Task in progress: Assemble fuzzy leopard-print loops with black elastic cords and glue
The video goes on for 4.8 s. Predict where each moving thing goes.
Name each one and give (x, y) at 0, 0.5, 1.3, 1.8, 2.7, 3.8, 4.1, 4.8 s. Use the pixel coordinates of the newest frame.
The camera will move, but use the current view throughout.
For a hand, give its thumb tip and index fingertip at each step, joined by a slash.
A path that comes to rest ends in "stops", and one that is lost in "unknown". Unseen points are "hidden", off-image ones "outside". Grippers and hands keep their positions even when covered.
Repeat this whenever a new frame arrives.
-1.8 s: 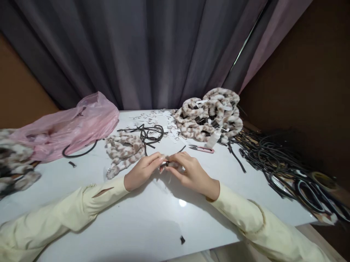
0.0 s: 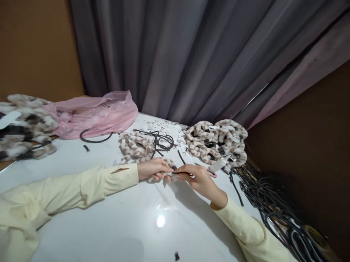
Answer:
short black elastic cord: (181, 173) (176, 170) (175, 168) (179, 169) (174, 159) (179, 187) (183, 199) (172, 170)
left hand: (179, 170)/(170, 174) (178, 166)/(168, 170) (173, 175)/(172, 177) (168, 182)/(176, 176) (172, 155)/(173, 155) (173, 187)/(176, 192) (175, 191)/(184, 192) (170, 192)/(181, 193)
right hand: (178, 174)/(175, 175) (178, 171)/(172, 175) (183, 170)/(173, 172) (182, 169)/(173, 172) (172, 170)/(170, 156) (184, 172)/(179, 178) (179, 174)/(173, 178) (178, 189)/(175, 190)

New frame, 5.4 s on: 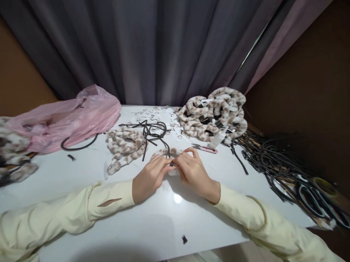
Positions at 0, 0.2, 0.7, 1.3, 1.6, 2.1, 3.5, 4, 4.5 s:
fuzzy leopard-print loop: (168, 155) (171, 154) (171, 144) (174, 150) (176, 147) (176, 148) (167, 150) (176, 146) (177, 157)
short black elastic cord: (168, 151) (169, 150) (171, 145) (171, 156) (172, 152) (174, 159) (172, 145) (173, 152) (184, 153)
left hand: (171, 167)/(174, 165) (168, 160)/(173, 161) (170, 136)/(166, 147) (171, 145)/(173, 149) (172, 142)/(174, 143) (173, 147)/(173, 150) (174, 136)/(168, 147) (172, 140)/(173, 141) (173, 147)/(175, 154)
right hand: (179, 163)/(175, 168) (176, 160)/(174, 163) (180, 157)/(171, 147) (171, 154)/(179, 167) (174, 156)/(175, 160) (185, 160)/(181, 165) (178, 158)/(170, 152) (172, 153)/(180, 167) (185, 152)/(180, 155)

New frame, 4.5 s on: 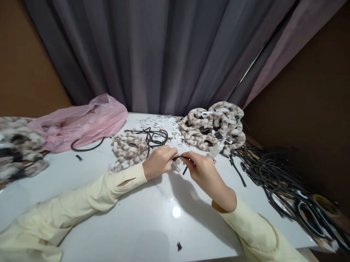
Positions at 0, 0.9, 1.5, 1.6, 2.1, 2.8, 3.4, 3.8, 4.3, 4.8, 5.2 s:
fuzzy leopard-print loop: (176, 163) (180, 163) (170, 160) (170, 159) (177, 158) (176, 164) (176, 167) (177, 168) (178, 168) (169, 156) (169, 155)
short black elastic cord: (183, 160) (181, 157) (173, 154) (174, 155) (175, 156) (175, 161) (175, 164) (175, 165) (176, 166) (170, 153) (171, 143)
left hand: (173, 154)/(174, 161) (178, 156)/(178, 161) (173, 147)/(168, 154) (173, 146)/(171, 152) (175, 149)/(175, 151) (175, 155)/(174, 160) (176, 157)/(173, 164) (177, 159)/(174, 165) (180, 161)/(174, 164) (172, 149)/(167, 152) (173, 150)/(169, 153)
right hand: (184, 159)/(179, 161) (183, 155)/(178, 156) (170, 162)/(169, 162) (170, 159)/(170, 166) (170, 163)/(176, 178) (178, 158)/(180, 166) (173, 158)/(176, 166) (173, 159)/(177, 167) (174, 157)/(175, 163) (173, 166)/(167, 162) (174, 161)/(168, 159)

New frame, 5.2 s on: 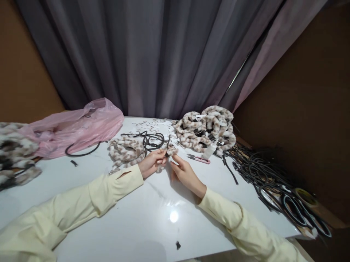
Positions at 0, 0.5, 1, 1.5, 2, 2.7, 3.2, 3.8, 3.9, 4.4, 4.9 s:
fuzzy leopard-print loop: (166, 157) (168, 160) (173, 154) (169, 152) (167, 159) (175, 171) (165, 157) (168, 159) (171, 157) (169, 165) (173, 167)
short black elastic cord: (168, 146) (168, 155) (167, 169) (167, 162) (169, 162) (174, 168) (167, 150) (170, 155) (171, 156) (171, 160) (172, 164)
left hand: (169, 152)/(166, 155) (171, 153)/(167, 158) (171, 155)/(168, 156) (169, 155)/(169, 155) (169, 160)/(168, 164) (175, 162)/(172, 168) (167, 148)/(164, 152) (172, 149)/(168, 155) (173, 150)/(168, 155) (171, 156)/(169, 160) (174, 156)/(171, 163)
right hand: (170, 162)/(165, 161) (171, 162)/(168, 161) (167, 160)/(169, 165) (167, 163)/(169, 170) (177, 167)/(171, 168) (174, 163)/(176, 167) (176, 161)/(172, 160) (168, 161)/(170, 173) (167, 160)/(169, 174) (170, 167)/(172, 176) (177, 161)/(181, 169)

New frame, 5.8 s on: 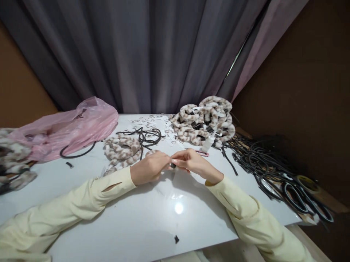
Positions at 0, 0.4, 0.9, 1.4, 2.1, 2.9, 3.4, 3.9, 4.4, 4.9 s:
fuzzy leopard-print loop: (168, 167) (161, 161) (165, 156) (157, 158) (155, 160) (155, 159) (155, 159) (153, 157) stops
short black elastic cord: (173, 165) (174, 173) (172, 159) (165, 166) (166, 167) (162, 163) (163, 164) (161, 163) stops
small translucent glue bottle: (207, 144) (207, 144) (207, 144) (207, 144) (207, 144) (207, 144) (207, 144) (207, 144) (206, 142) (183, 172)
left hand: (170, 165)/(169, 170) (169, 180)/(171, 177) (167, 167)/(169, 163) (168, 162)/(169, 174) (168, 168)/(165, 172) (167, 157)/(162, 165) (167, 157)/(161, 165) (165, 156)/(161, 162) (165, 155)/(161, 160) (165, 155)/(158, 161)
right hand: (170, 161)/(171, 166) (172, 171)/(170, 175) (171, 162)/(172, 163) (167, 167)/(168, 171) (165, 170)/(163, 168) (164, 167)/(167, 173) (166, 166)/(164, 174) (183, 159)/(186, 166) (200, 144)/(202, 145) (180, 173)/(186, 175)

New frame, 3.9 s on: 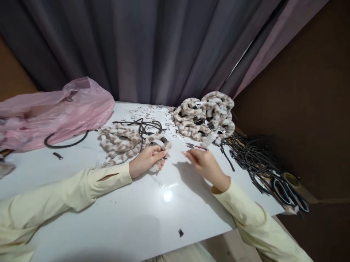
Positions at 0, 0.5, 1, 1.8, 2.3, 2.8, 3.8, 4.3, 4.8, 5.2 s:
short black elastic cord: (165, 157) (164, 156) (163, 156) (164, 158) (164, 159) (164, 159) (164, 158) (164, 158) (161, 152) (160, 152)
small translucent glue bottle: (208, 141) (209, 138) (190, 168) (187, 170) (187, 169) (185, 171) (212, 140) (209, 140) stops
pink-handled thread snips: (197, 148) (197, 148) (197, 148) (197, 148) (197, 148) (197, 148) (197, 148) (197, 148) (184, 149) (176, 158)
left hand: (171, 150)/(164, 157) (170, 149)/(165, 154) (170, 150)/(162, 155) (171, 152)/(162, 157) (171, 152)/(161, 157) (171, 152)/(161, 157) (171, 151)/(162, 157) (171, 151)/(163, 158) (166, 145)/(163, 151) (164, 143)/(161, 148)
right hand: (187, 154)/(189, 161) (203, 140)/(204, 141) (187, 168)/(190, 170) (182, 167)/(186, 172) (183, 166)/(188, 171) (182, 166)/(187, 171) (207, 140)/(209, 140) (202, 152)/(199, 149) (184, 145)/(182, 150) (173, 157)/(176, 163)

